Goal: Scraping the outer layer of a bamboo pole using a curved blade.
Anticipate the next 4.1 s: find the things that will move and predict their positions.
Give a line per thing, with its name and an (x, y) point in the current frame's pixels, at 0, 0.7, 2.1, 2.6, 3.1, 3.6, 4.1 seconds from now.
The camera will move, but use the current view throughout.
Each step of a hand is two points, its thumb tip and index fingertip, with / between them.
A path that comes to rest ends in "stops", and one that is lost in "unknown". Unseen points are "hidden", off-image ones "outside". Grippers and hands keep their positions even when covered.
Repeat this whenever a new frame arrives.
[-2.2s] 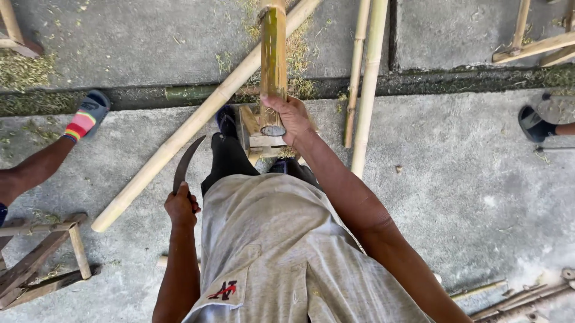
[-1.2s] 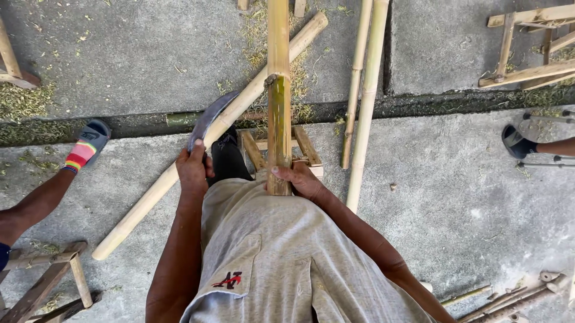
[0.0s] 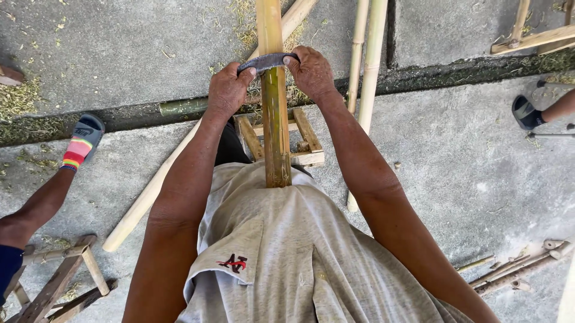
curved metal blade: (267, 61) (263, 137) (272, 63) (271, 81) (269, 132) (267, 84) (268, 70)
left hand: (253, 70)/(246, 75) (248, 146)/(242, 148) (259, 68)/(250, 71) (258, 89)/(247, 92) (257, 139)/(247, 141) (253, 89)/(244, 97) (255, 79)/(245, 83)
right hand: (285, 58)/(294, 60) (285, 135)/(298, 137) (288, 62)/(297, 71) (289, 84)/(299, 90) (290, 130)/(301, 133) (285, 83)/(297, 91) (285, 70)/(297, 77)

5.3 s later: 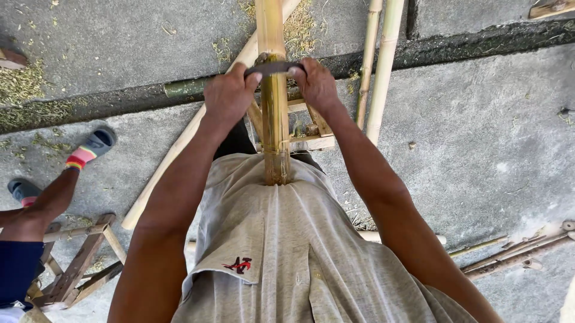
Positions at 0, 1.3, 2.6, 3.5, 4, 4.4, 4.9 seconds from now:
curved metal blade: (271, 67) (271, 59) (270, 111) (274, 130) (272, 115) (270, 98) (273, 99)
left hand: (257, 75)/(247, 83) (257, 66)/(246, 67) (256, 120)/(243, 123) (261, 138)/(248, 142) (256, 125)/(246, 132) (255, 106)/(243, 111) (257, 104)/(245, 101)
right hand: (292, 68)/(302, 75) (287, 60)/(298, 68) (287, 110)/(299, 109) (295, 129)/(296, 131) (289, 116)/(301, 115) (290, 98)/(299, 100) (292, 98)/(303, 101)

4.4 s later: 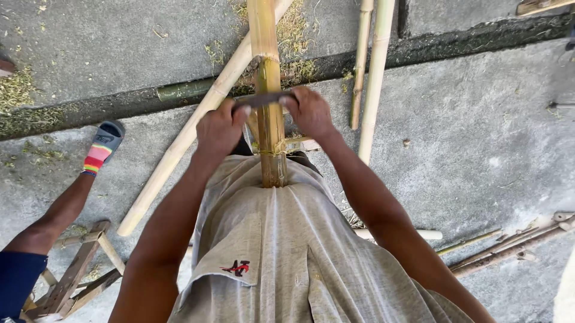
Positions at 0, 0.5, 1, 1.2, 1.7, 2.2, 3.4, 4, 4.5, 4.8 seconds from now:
curved metal blade: (262, 100) (265, 100) (264, 77) (262, 60) (264, 72) (263, 101) (264, 66) (268, 61) (276, 148) (273, 77)
left hand: (247, 108)/(235, 113) (248, 106)/(237, 103) (249, 88)/(239, 92) (250, 73)/(240, 78) (252, 83)/(244, 88) (249, 112)/(242, 112) (250, 75)/(243, 76) (253, 70)/(245, 73) (259, 155)/(251, 154) (258, 91)/(248, 92)
right hand: (282, 99)/(291, 100) (284, 99)/(295, 101) (284, 73)/(298, 78) (281, 55)/(297, 58) (284, 70)/(298, 71) (285, 100)/(298, 96) (285, 64)/(300, 68) (289, 59)/(303, 62) (297, 150)/(308, 144) (295, 77)/(308, 80)

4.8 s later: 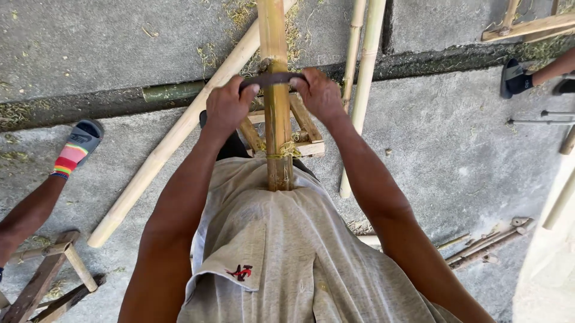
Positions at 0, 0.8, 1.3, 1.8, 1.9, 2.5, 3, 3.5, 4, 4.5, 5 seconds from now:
curved metal blade: (271, 78) (269, 154) (270, 68) (270, 115) (270, 130) (218, 109) (215, 116) (217, 113) (213, 110) (212, 105) (211, 109)
thick yellow-green bamboo pole: (276, 92) (276, 92) (276, 92) (276, 92) (276, 92) (279, 74) (279, 61) (276, 71) (274, 92) stops
left hand: (257, 91)/(245, 92) (255, 163)/(246, 161) (256, 78)/(246, 81) (256, 125)/(250, 127) (256, 140)/(251, 143) (207, 139)/(212, 148) (204, 140)/(208, 149) (207, 138)/(210, 149) (203, 136)/(207, 144) stops
right hand: (293, 79)/(304, 83) (291, 156)/(303, 153) (289, 67)/(304, 68) (293, 115)/(305, 119) (293, 130)/(306, 134) (303, 131)/(293, 125) (281, 130)/(272, 127) (280, 130)/(275, 118) (277, 161)/(289, 131) (274, 147)/(280, 139) (285, 152)/(287, 154)

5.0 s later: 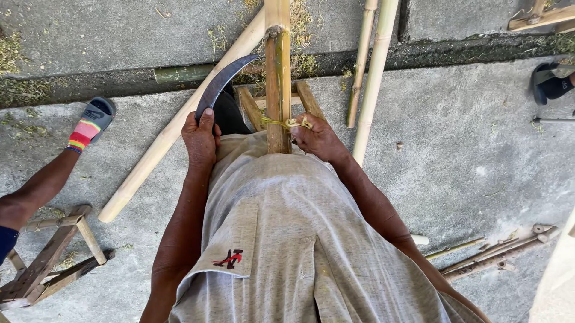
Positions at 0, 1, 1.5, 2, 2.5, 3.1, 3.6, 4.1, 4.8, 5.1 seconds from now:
curved metal blade: (218, 83) (277, 36) (278, 34) (278, 31) (279, 51) (279, 54) (280, 52) (280, 50) (274, 106) (274, 112)
thick yellow-green bamboo pole: (278, 69) (278, 69) (286, 62) (288, 59) (288, 70) stops
left hand: (209, 108)/(213, 115) (258, 55)/(255, 66) (259, 51)/(257, 59) (255, 48)/(253, 56) (262, 65)/(257, 74) (268, 63)/(258, 68) (270, 60)/(259, 66) (270, 55)/(261, 64) (265, 112)/(254, 120) (263, 117)/(254, 121)
right hand: (291, 129)/(293, 132) (291, 68)/(328, 49) (273, 105)/(281, 90) (276, 109)/(283, 97) (310, 44)/(323, 23) (303, 50)/(308, 57) (301, 48)/(313, 53) (302, 47)/(311, 54) (298, 104)/(307, 109) (296, 108)/(305, 112)

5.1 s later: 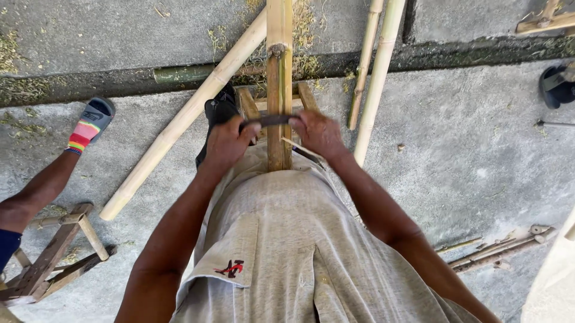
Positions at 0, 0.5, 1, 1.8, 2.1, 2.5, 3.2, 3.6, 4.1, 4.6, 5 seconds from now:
curved metal blade: (269, 120) (278, 54) (276, 85) (273, 110) (278, 55) (275, 129) (279, 64) (276, 58) (279, 111) (287, 66) (284, 85)
left hand: (258, 126)/(248, 129) (267, 62)/(254, 69) (266, 91)/(254, 95) (263, 116)/(250, 124) (268, 60)/(253, 67) (265, 132)/(250, 138) (271, 71)/(254, 78) (268, 66)/(252, 73) (269, 122)/(253, 123) (280, 71)/(266, 69) (277, 91)/(262, 86)
right hand: (291, 116)/(299, 120) (296, 53)/(301, 53) (296, 84)/(302, 83) (296, 110)/(301, 113) (298, 55)/(305, 60) (296, 125)/(304, 126) (300, 66)/(306, 69) (295, 54)/(300, 56) (302, 107)/(303, 106) (304, 68)/(304, 70) (300, 83)/(300, 83)

